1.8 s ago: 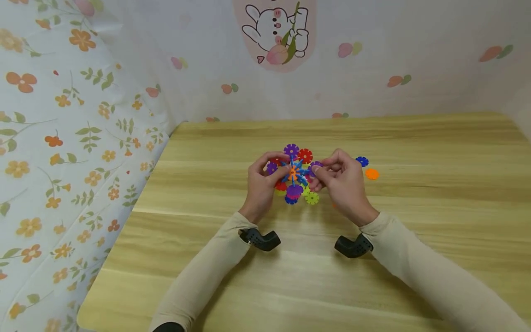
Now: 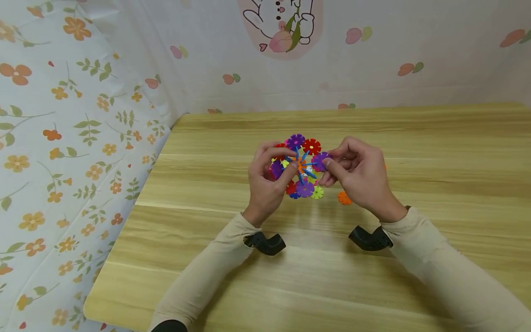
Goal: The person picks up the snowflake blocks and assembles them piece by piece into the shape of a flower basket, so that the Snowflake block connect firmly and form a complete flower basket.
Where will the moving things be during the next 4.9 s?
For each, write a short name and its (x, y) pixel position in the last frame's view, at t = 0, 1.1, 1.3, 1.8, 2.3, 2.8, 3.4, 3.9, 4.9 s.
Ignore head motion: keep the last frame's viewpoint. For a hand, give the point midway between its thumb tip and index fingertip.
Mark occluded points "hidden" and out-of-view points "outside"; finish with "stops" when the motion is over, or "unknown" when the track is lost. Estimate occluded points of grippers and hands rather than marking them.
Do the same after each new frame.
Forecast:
multicolored snowflake block basket: (299, 167) (298, 171) (297, 168) (298, 157) (293, 161) (285, 156) (280, 160) (291, 165) (297, 169)
purple snowflake block: (321, 162) (318, 169) (317, 166) (315, 142) (303, 141) (292, 137) (288, 140) (300, 145) (307, 149)
left hand: (298, 159) (298, 163) (298, 157) (299, 147) (295, 158) (288, 151) (283, 152) (296, 160) (305, 160)
right hand: (330, 162) (325, 171) (325, 166) (321, 138) (307, 136) (324, 151) (332, 164) (322, 151) (323, 156)

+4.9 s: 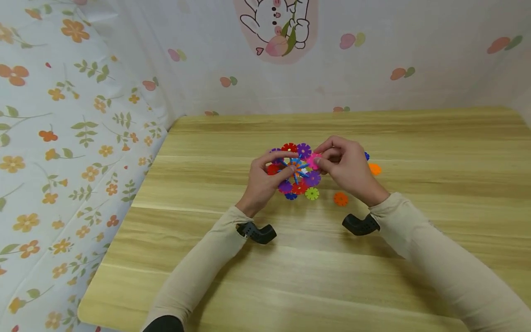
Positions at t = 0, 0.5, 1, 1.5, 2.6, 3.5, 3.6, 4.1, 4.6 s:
multicolored snowflake block basket: (293, 170) (293, 173) (294, 175) (284, 168) (310, 160) (315, 160) (314, 161) (315, 164) (314, 173)
purple snowflake block: (303, 150) (303, 154) (304, 158) (292, 147) (320, 140) (325, 139) (323, 139) (322, 142) (323, 152)
pink snowflake block: (314, 160) (314, 165) (313, 170) (303, 159) (333, 149) (336, 150) (335, 151) (336, 153) (336, 164)
left hand: (300, 161) (302, 163) (301, 166) (288, 155) (292, 155) (296, 164) (296, 167) (300, 171) (299, 179)
right hand: (318, 158) (318, 163) (317, 167) (319, 148) (328, 150) (330, 149) (330, 150) (330, 153) (326, 170)

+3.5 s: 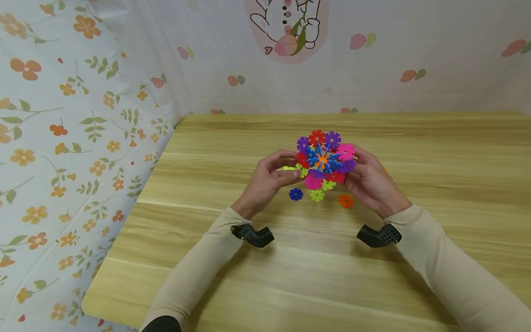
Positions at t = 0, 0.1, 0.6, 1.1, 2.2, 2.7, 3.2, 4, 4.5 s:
multicolored snowflake block basket: (322, 161) (321, 162) (322, 165) (321, 174) (314, 172) (320, 179) (333, 173) (406, 158) (425, 156)
purple snowflake block: (333, 140) (331, 141) (330, 143) (331, 153) (324, 151) (332, 160) (344, 155) (420, 143) (438, 142)
pink snowflake block: (345, 152) (345, 153) (345, 155) (345, 166) (335, 163) (343, 174) (356, 164) (432, 155) (448, 152)
left hand: (302, 165) (303, 168) (306, 172) (306, 180) (313, 168) (315, 165) (324, 165) (400, 154) (417, 154)
right hand: (338, 151) (338, 152) (338, 155) (334, 172) (337, 159) (330, 162) (348, 162) (418, 159) (442, 154)

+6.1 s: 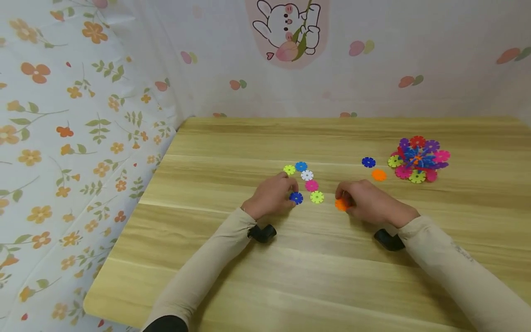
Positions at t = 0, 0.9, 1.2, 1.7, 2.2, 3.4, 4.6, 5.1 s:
dark blue snowflake block: (296, 197) (310, 173) (310, 171) (294, 170) (293, 174) (299, 177) (288, 178) (287, 184)
orange snowflake block: (341, 204) (323, 171) (318, 173) (306, 170) (304, 173) (310, 178) hidden hidden
lime green snowflake block: (317, 197) (317, 197) (317, 197) (317, 197) (306, 200) (320, 175) (306, 170) (299, 165)
pink snowflake block: (312, 185) (312, 185) (312, 185) (312, 185) (312, 185) (312, 185) (309, 184) (314, 168)
left hand: (298, 200) (317, 172) (319, 170) (301, 174) (298, 175) (310, 179) (310, 175) (306, 167)
right hand: (346, 207) (330, 172) (325, 172) (320, 195) (315, 199) (323, 175) (316, 186) (320, 171)

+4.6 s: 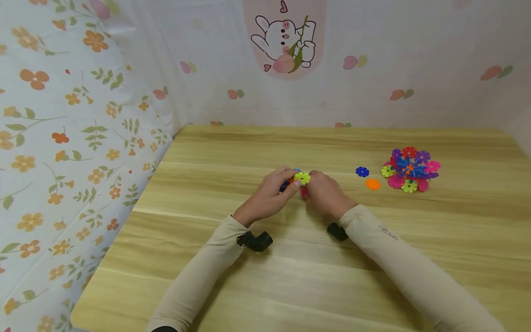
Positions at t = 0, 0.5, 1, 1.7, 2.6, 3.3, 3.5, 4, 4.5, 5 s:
dark blue snowflake block: (285, 185) (284, 191) (289, 193) (287, 199) hidden hidden hidden hidden hidden hidden
orange snowflake block: hidden hidden (292, 183) (294, 189) (281, 190) (283, 196) (279, 192) (280, 185) (280, 183) (287, 186)
lime green snowflake block: (302, 178) (295, 173) (298, 171) (302, 178) (291, 185) (293, 195) (291, 192) (289, 185) (290, 183) (294, 181)
pink snowflake block: (304, 192) (310, 175) (311, 179) (316, 178) (303, 187) (302, 201) (297, 198) (301, 190) (304, 185) (308, 180)
white snowflake block: (302, 182) (302, 182) (302, 182) (302, 182) (302, 182) (316, 184) (319, 184) (327, 185) (321, 183) (319, 179)
right hand: (312, 193) (315, 179) (317, 182) (324, 180) (312, 186) (304, 187) (312, 188) (327, 185) (323, 185) (323, 183)

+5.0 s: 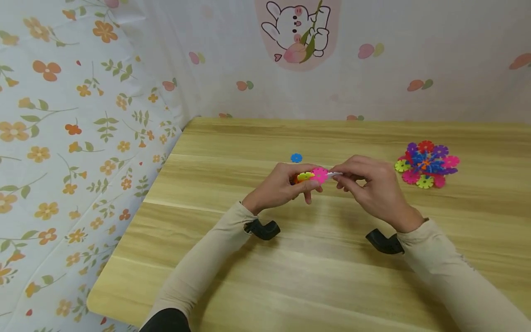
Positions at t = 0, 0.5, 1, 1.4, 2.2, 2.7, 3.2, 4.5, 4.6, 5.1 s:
dark blue snowflake block: hidden hidden hidden hidden (283, 197) hidden hidden (290, 204) (291, 205) (286, 202)
lime green snowflake block: (305, 176) (307, 176) (308, 174) (308, 175) (288, 173) (291, 176) (292, 176) (299, 178) (300, 179) (291, 177)
pink snowflake block: (319, 175) (322, 179) (323, 175) (322, 172) (301, 169) (303, 174) (304, 174) (310, 177) (311, 178) (301, 175)
white snowflake block: (333, 174) (332, 177) (335, 179) (335, 171) (312, 165) (315, 170) (315, 171) (323, 173) (323, 174) (311, 168)
orange snowflake block: hidden hidden hidden hidden (377, 184) (381, 186) (381, 195) (334, 181) (333, 182) (324, 174)
left hand: (326, 179) (327, 184) (333, 173) (332, 168) (316, 167) (322, 173) (322, 175) (332, 176) (333, 177) (323, 171)
right hand: (335, 178) (336, 181) (341, 175) (340, 166) (375, 182) (379, 183) (377, 192) (340, 185) (339, 186) (357, 181)

